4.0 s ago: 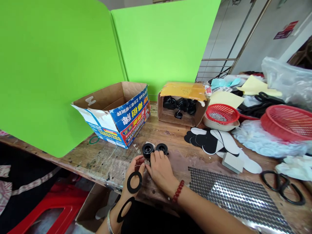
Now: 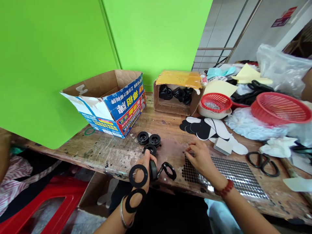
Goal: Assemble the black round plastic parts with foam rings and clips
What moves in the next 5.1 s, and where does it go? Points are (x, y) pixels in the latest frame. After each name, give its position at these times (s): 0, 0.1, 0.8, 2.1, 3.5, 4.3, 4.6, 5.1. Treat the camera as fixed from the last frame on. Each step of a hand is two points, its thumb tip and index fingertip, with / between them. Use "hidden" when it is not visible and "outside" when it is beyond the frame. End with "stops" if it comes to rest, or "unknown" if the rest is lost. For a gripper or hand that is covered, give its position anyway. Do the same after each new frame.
black round plastic part with hinged ring: (154, 170) (154, 171) (154, 172) (162, 173) (159, 176) (153, 172) stops
left hand: (152, 149)/(157, 166) (152, 149)/(157, 167) (150, 149)/(155, 169) (170, 177)/(166, 169) (160, 166)/(162, 160) (155, 153)/(157, 163) (153, 152)/(157, 163) (155, 155)/(157, 161)
right hand: (186, 152)/(184, 154) (186, 150)/(186, 153) (182, 151)/(180, 154) (185, 160)/(184, 165) (168, 167)/(164, 170) (184, 167)/(182, 169) (183, 166)/(180, 167) (173, 171)/(169, 175)

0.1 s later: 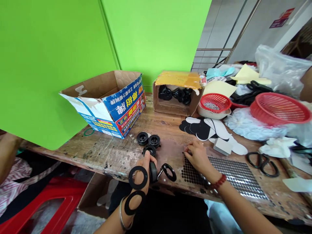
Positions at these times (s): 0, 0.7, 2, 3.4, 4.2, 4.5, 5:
black round plastic part with hinged ring: (154, 172) (153, 173) (162, 173) (159, 176) (153, 172) stops
left hand: (152, 150)/(157, 167) (150, 150)/(155, 169) (170, 178)/(165, 170) (160, 167)/(162, 160) (155, 153)/(156, 163) (153, 153)/(157, 164) (155, 156)/(157, 161)
right hand: (186, 150)/(186, 153) (182, 151)/(180, 154) (185, 161)/(184, 165) (168, 167)/(164, 171) (184, 167)/(182, 170) (183, 166)/(180, 167) (173, 172)/(169, 176)

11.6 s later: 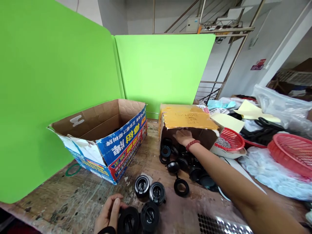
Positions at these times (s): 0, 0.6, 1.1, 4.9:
black round plastic part with hinged ring: (129, 221) (128, 223) (128, 226) outside
black round plastic part with hinged ring: (174, 168) (174, 168) (177, 198) outside
bunch of black plastic parts: (186, 161) (191, 169) (198, 179) (198, 179)
left hand: (121, 196)/(122, 198) (120, 198)/(123, 202) (133, 222)/(132, 206) outside
right hand: (171, 135)/(173, 132) (176, 159)/(174, 159) (174, 216)/(172, 197) outside

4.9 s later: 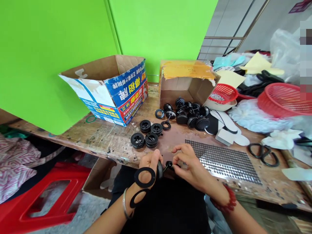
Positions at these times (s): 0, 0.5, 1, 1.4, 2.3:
right hand: (177, 163)/(175, 167) (174, 165)/(168, 166) (178, 169)/(172, 170) (188, 155)/(188, 158) (177, 157)/(175, 160)

